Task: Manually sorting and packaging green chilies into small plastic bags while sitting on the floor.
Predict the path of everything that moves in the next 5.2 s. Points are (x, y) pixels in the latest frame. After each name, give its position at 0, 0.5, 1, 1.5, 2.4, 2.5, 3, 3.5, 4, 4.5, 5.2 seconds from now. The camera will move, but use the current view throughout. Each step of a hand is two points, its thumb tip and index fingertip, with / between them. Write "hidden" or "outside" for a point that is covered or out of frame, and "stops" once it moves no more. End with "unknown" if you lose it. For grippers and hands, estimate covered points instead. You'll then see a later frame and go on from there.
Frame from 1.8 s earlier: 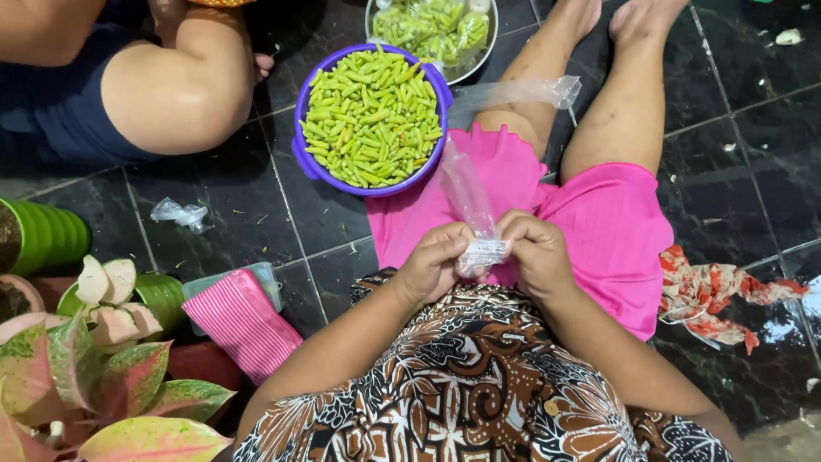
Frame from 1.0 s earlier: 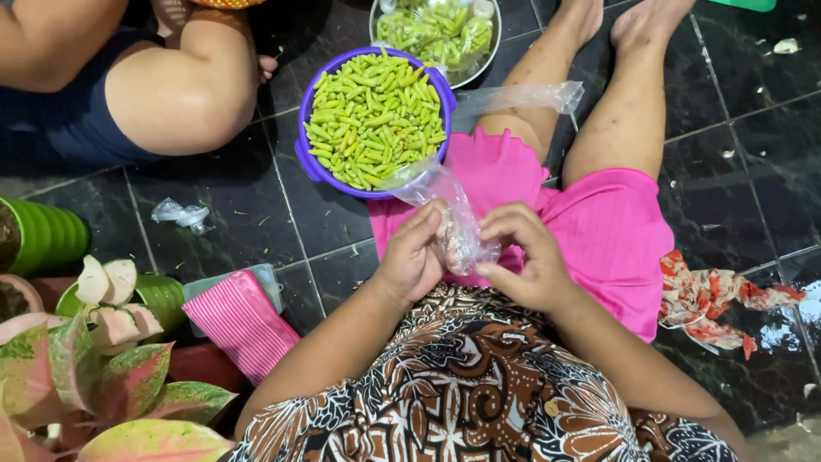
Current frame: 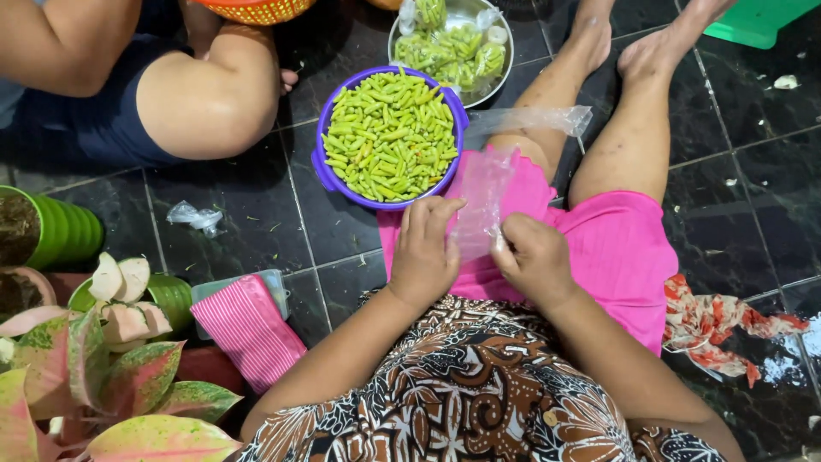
small clear plastic bag: (480, 208) (435, 227) (378, 210) (311, 201) (330, 164) (337, 163) (372, 151) (381, 144) (381, 137) stops
handful of green chilies: hidden hidden hidden hidden (401, 119) (409, 133) (408, 90) (404, 91) (385, 93) (390, 89) hidden
left hand: (447, 241)/(463, 201) (445, 265)/(424, 189) (384, 232)/(367, 181) (351, 213)/(304, 182) (359, 181)/(318, 144) (366, 181)/(330, 144) (383, 168)/(367, 137) (403, 157)/(376, 125) (409, 151)/(374, 109) (407, 153)/(373, 111) (407, 153)/(369, 113)
right hand: (493, 235)/(511, 249) (467, 237)/(480, 248) (440, 154)/(442, 174) (363, 134)/(368, 98) (388, 112)/(391, 106) (407, 104)/(394, 108) (426, 36)/(397, 56) (425, 19)/(411, 47) (391, 28)/(391, 54) (396, 37)/(392, 60) (402, 72)/(370, 103)

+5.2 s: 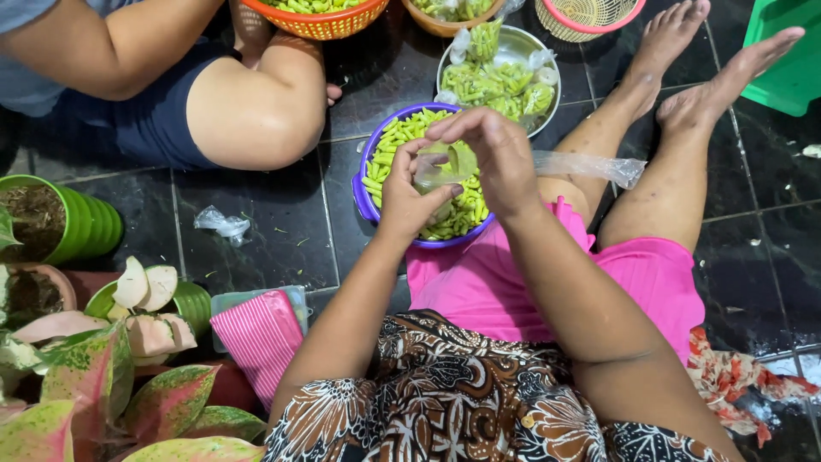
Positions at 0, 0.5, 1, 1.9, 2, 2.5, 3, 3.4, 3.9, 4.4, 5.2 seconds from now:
small clear plastic bag: (444, 167) (446, 174) (420, 173) (432, 175) (449, 153) (450, 144) (450, 144) (450, 144) (468, 158) (489, 170) (489, 170)
long empty clear plastic bag: (581, 166) (581, 166) (581, 166) (544, 164) (544, 164) (599, 149) (549, 67) (528, 91) stops
left hand: (464, 184)/(430, 140) (429, 157)/(430, 151) (392, 157)/(388, 156) (402, 157)/(396, 156) (412, 130)/(410, 128) (399, 177)/(393, 159) (368, 277)/(363, 272) (382, 197)/(379, 197) (470, 163)/(457, 144) (393, 284)/(361, 255) (391, 298)/(359, 269)
right hand: (493, 113)/(448, 136) (494, 202)/(492, 204) (451, 210)/(462, 216) (581, 183)/(578, 180) (571, 186)/(576, 182) (646, 185)/(647, 186) (579, 137)/(590, 132) (475, 150)/(495, 133) (480, 150)/(487, 146) (529, 195)/(543, 176) (592, 172)/(585, 174)

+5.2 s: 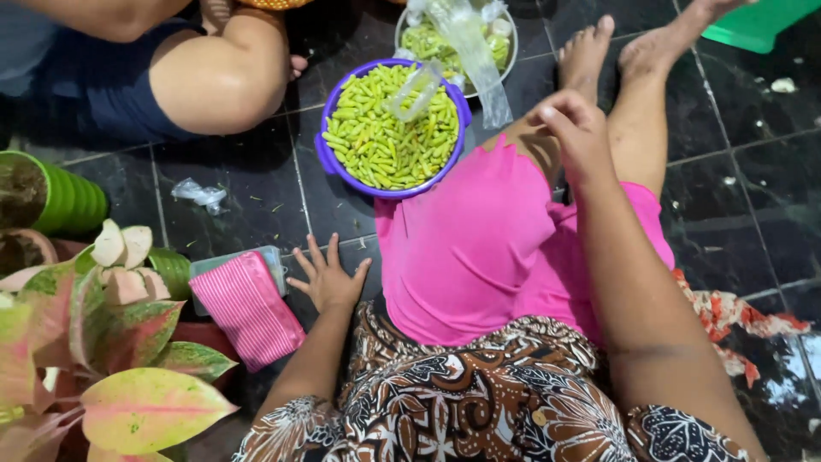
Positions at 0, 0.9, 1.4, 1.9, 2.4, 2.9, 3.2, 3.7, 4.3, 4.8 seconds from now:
small clear plastic bag: (414, 94) (414, 94) (414, 94) (414, 94) (474, 102) (457, 114) (454, 116) (469, 83) (437, 111) (451, 95)
purple bowl of green chilies: (393, 128) (405, 122) (420, 128) (450, 143) (442, 138) stops
left hand: (368, 262)/(335, 236) (357, 290)/(361, 259) (297, 291)/(275, 265) (407, 134)/(396, 107) (486, 109)/(469, 99) (446, 108)/(444, 109) (446, 124)/(440, 123) (448, 73)/(446, 67) (410, 97)/(414, 84) (435, 95)/(437, 59)
right hand: (537, 107)/(532, 112) (470, 106)/(480, 116) (481, 105)/(489, 111) (512, 130)/(516, 135) (548, 151)/(551, 145) (562, 174)/(571, 175) (490, 133)/(492, 134) (474, 149)/(483, 129) (433, 155)/(453, 133) (476, 93)/(465, 101)

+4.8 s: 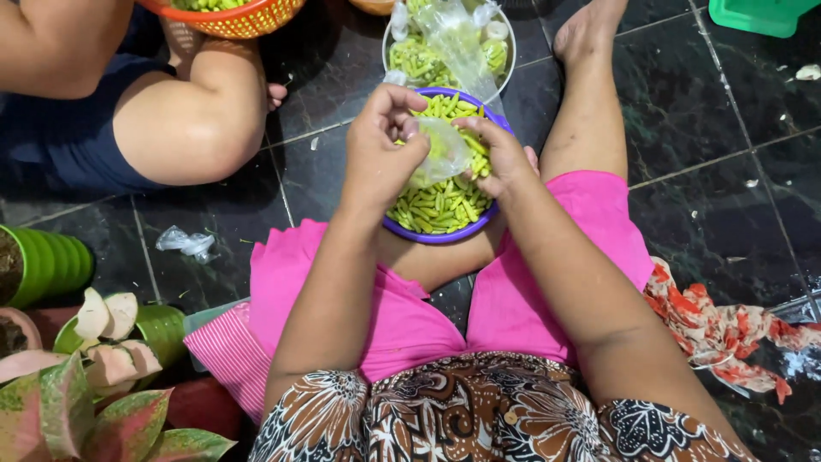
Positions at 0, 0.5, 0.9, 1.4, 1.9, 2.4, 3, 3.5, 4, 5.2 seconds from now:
small clear plastic bag: (437, 151) (449, 165) (468, 156) (457, 162) (465, 163) (463, 153) (476, 150) (518, 213) (525, 219) (490, 169)
handful of green chilies: (477, 154) (481, 154) (494, 128) (516, 117) (471, 109) hidden hidden hidden hidden hidden
left hand: (421, 139)/(420, 101) (436, 161)/(427, 118) (468, 144)/(469, 123) (445, 126)/(448, 131) (440, 114)/(437, 123) (438, 112)/(431, 124) (453, 122)/(444, 101) (513, 230)/(528, 204) (547, 249)/(550, 238) (485, 158)/(491, 146)
right hand: (467, 118)/(456, 124) (458, 166)/(467, 150) (469, 135)/(475, 127) (524, 74)/(523, 71) (482, 69)/(485, 68) (481, 85)/(474, 90) (450, 155)/(454, 138) (711, 92)/(650, 114) (619, 114)/(584, 142) (472, 190)/(500, 183)

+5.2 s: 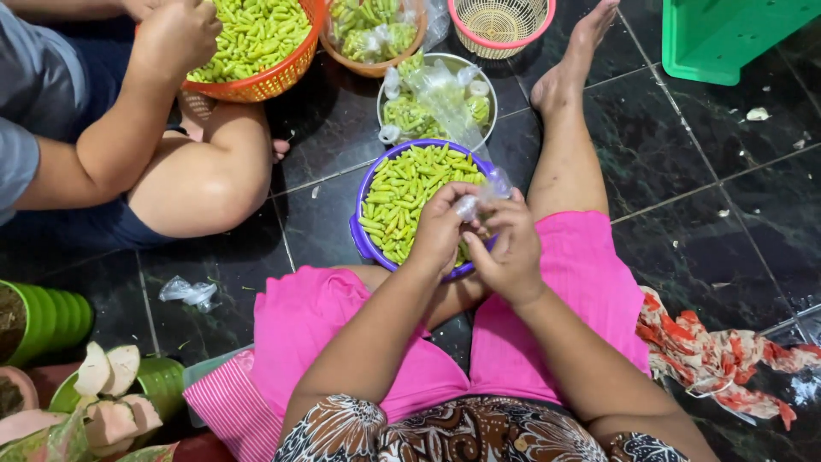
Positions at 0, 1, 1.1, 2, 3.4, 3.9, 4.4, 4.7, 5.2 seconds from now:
small clear plastic bag: (480, 209) (495, 222) (489, 221) (489, 215) hidden hidden hidden hidden hidden
dark navy cloth: hidden hidden hidden hidden (623, 361) (714, 396) (678, 414) (663, 422) (579, 412)
left hand: (475, 201)/(479, 190) (491, 229)/(492, 229) (488, 226)/(488, 224) (474, 209)/(475, 200) outside outside unknown
right hand: (464, 231)/(490, 224) (499, 218)/(504, 188) (493, 221)/(494, 187) (500, 208)/(497, 193) (524, 172)/(518, 170) stops

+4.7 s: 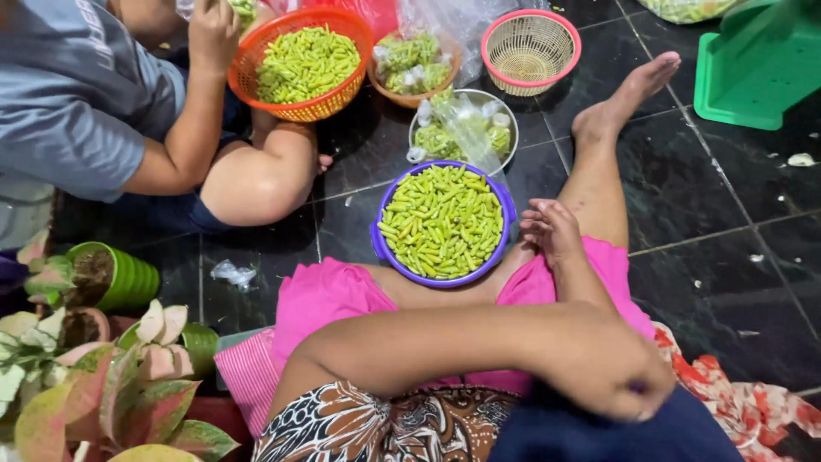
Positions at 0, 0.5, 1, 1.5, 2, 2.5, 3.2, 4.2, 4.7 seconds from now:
dark navy cloth: (616, 427) (571, 440) hidden hidden hidden hidden hidden hidden hidden
bundle of clear plastic bags: (455, 23) (455, 23) (455, 23) (455, 23) (455, 23) (426, 7) (466, 6) (552, 128) (564, 130)
left hand: (643, 411)/(634, 411) (711, 450)/(726, 445) outside (417, 218)/(437, 234) (411, 221)/(428, 231) (267, 114)/(308, 100) (297, 120)/(340, 129) (353, 187)/(392, 182) (350, 188)/(385, 186)
right hand: (540, 204)/(533, 203) (538, 202)/(533, 201) (540, 199)/(537, 198) (497, 101)/(512, 89) (459, 39)/outside (478, 36)/(497, 3) (490, 26)/(499, 13) (564, 156)/(600, 127) (500, 175)/(499, 177)

